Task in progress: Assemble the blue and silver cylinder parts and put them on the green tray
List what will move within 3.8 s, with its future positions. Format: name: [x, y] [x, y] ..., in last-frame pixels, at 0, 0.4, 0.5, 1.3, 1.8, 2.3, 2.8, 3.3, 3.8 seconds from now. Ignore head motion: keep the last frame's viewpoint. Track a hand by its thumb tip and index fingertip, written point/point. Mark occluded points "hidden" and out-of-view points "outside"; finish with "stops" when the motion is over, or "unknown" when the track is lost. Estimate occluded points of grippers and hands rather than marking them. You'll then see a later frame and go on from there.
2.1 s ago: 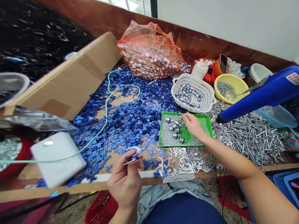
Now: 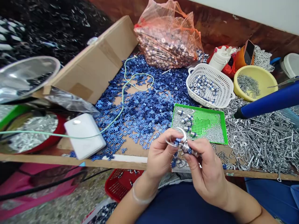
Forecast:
blue electric screwdriver: [272, 102] [272, 102] [272, 102] [272, 102] [292, 99] [254, 93] [253, 96] [279, 103] hidden
blue hub with silver hooks: [178, 139] [177, 153] [178, 157] [165, 144] [179, 163] [207, 168] [207, 153] [191, 153] [188, 168]
blue and silver cylinder with pin: [188, 149] [183, 155] [184, 158] [175, 149] hidden hidden hidden hidden hidden
left hand: [176, 145]/[182, 139] [179, 157]/[185, 149] [178, 162]/[184, 155] [160, 142]/[163, 144] [184, 161]/[184, 165] [216, 173]/[215, 174] [212, 154]/[217, 152] [196, 156]/[199, 153] [193, 173]/[196, 168]
right hand: [188, 158]/[184, 143] [187, 150]/[182, 153] [187, 153]/[181, 148] [189, 163]/[197, 138] [236, 112]/[257, 101] [215, 104]/[224, 100] [215, 104]/[221, 104] [234, 108]/[243, 97] unknown

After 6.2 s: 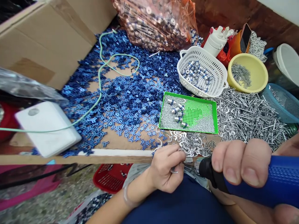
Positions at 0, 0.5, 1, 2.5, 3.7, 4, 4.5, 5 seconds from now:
blue electric screwdriver: hidden hidden [270, 177] [271, 144] [276, 78] stops
blue hub with silver hooks: [175, 168] [177, 166] [178, 160] [166, 166] hidden hidden hidden hidden
small blue three-pronged piece: hidden hidden hidden hidden hidden hidden [167, 144] [181, 147]
left hand: [179, 164]/[184, 168] [181, 163]/[185, 167] [182, 161]/[185, 160] [168, 175]/[175, 166] [162, 139]/[163, 138] [162, 140]/[162, 139] [166, 144]/[166, 144] [174, 152]/[181, 152]

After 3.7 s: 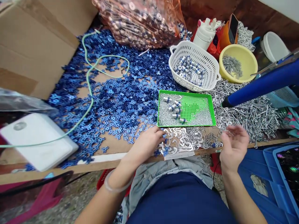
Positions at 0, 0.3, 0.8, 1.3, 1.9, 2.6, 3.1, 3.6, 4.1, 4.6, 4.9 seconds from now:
small blue three-pronged piece: hidden hidden [168, 141] [181, 141] [183, 141] [180, 136] [165, 140] [164, 139] hidden hidden hidden
silver eye pin: hidden hidden hidden hidden hidden hidden hidden hidden [226, 131] [232, 134] [225, 141]
left hand: [162, 138]/[163, 137] [162, 138]/[162, 138] [166, 141]/[167, 142] [175, 147]/[181, 146] [178, 148]/[183, 146] [177, 139]/[179, 138] [160, 143]/[160, 141] [163, 143]/[159, 139] [205, 140]/[205, 139] [214, 135]/[214, 134] [210, 138]/[211, 134]
right hand: [224, 134]/[237, 126] [180, 143]/[179, 141] [181, 142]/[183, 142] [187, 148]/[188, 143] [188, 153]/[188, 144] [182, 135]/[183, 140] [227, 122]/[225, 121] [227, 109]/[226, 106] [230, 129]/[234, 129] [236, 135]/[238, 134] [230, 142]/[231, 141]

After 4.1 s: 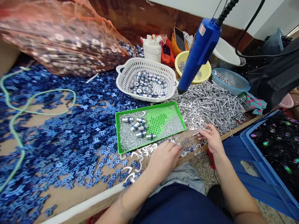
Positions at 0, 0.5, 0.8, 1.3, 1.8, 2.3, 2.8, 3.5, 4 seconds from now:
blue and silver cylinder: [150, 136] [150, 136] [150, 136] [150, 136] [150, 136] [150, 136] [150, 136] [160, 137] [168, 137]
silver eye pin: [198, 133] [203, 134] [194, 145] [193, 158] [205, 126] [203, 148] [189, 160] [184, 153] [179, 144]
left hand: [178, 150]/[179, 149] [190, 139]/[190, 138] [180, 147]/[181, 142] [168, 157]/[175, 152] [169, 158]/[171, 150] [182, 161]/[186, 159] [180, 164]/[184, 161] [155, 137]/[157, 134] [172, 141]/[171, 132]
right hand: [200, 130]/[205, 128] [206, 134]/[209, 131] [198, 144]/[200, 142] [186, 151]/[182, 149] [202, 131]/[201, 126] [203, 148]/[200, 141] [193, 160]/[192, 156] [188, 156]/[187, 154] [183, 152]/[183, 147]

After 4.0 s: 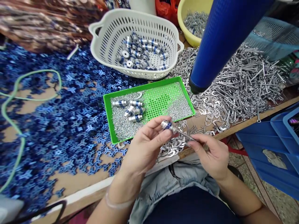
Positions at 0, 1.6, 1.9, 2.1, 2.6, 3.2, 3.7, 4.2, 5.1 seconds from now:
blue and silver cylinder: [167, 126] [163, 100] stops
blue and silver cylinder: [135, 118] [131, 114] [161, 137] hidden hidden hidden hidden [180, 146] [179, 140]
silver eye pin: [184, 134] [172, 99] stops
silver eye pin: hidden hidden [224, 115] [218, 122] [209, 132] [187, 145] [190, 144] [205, 143] [193, 147]
left hand: [172, 132]/[171, 119] [134, 123]/[119, 103] [173, 135]/[170, 139] [195, 133]/[196, 133] [198, 132]/[196, 131] [178, 140]/[182, 150] [181, 140]/[182, 151] [177, 144]/[185, 139] [179, 143]/[171, 139]
right hand: [189, 144]/[189, 139] [222, 101]/[222, 102] [225, 115]/[232, 103] [218, 124]/[220, 118] [218, 135]/[217, 126] [193, 143]/[192, 145] [197, 148]/[193, 148] [203, 146]/[201, 147] [195, 152]/[195, 151]

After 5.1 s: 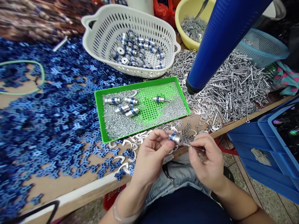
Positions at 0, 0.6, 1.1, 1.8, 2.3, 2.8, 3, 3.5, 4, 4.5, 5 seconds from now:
blue and silver cylinder: [175, 138] [182, 126] [165, 103] stops
blue and silver cylinder: [132, 112] [132, 112] [124, 109] hidden hidden hidden hidden [159, 154] [169, 155] [165, 96] [165, 97]
blue and silver cylinder: [123, 109] [123, 109] [123, 109] [123, 109] [123, 109] [123, 109] [123, 109] [123, 109] [123, 109] [122, 108] [126, 119]
silver eye pin: [188, 145] [179, 119] [173, 102] stops
silver eye pin: hidden hidden hidden [223, 112] [195, 115] [188, 155] [183, 157] [181, 150] [177, 126] [174, 107] [171, 92]
left hand: [175, 140]/[167, 137] [165, 139]/[153, 114] [133, 112]/[127, 105] [171, 139]/[175, 140] [176, 143]/[180, 143] [178, 161]/[182, 156] [174, 160]/[179, 154] [164, 158]/[167, 137] [173, 159]/[161, 136] [130, 111]/[121, 105] [139, 126]/[133, 115]
right hand: [190, 150]/[190, 149] [172, 127]/[172, 123] [198, 99]/[197, 99] [219, 117]/[220, 114] [194, 119]/[192, 119] [194, 156]/[193, 156] [190, 161]/[190, 165] [183, 153]/[181, 153] [171, 160]/[170, 140] [166, 107]/[166, 101] [217, 94]/[216, 94]

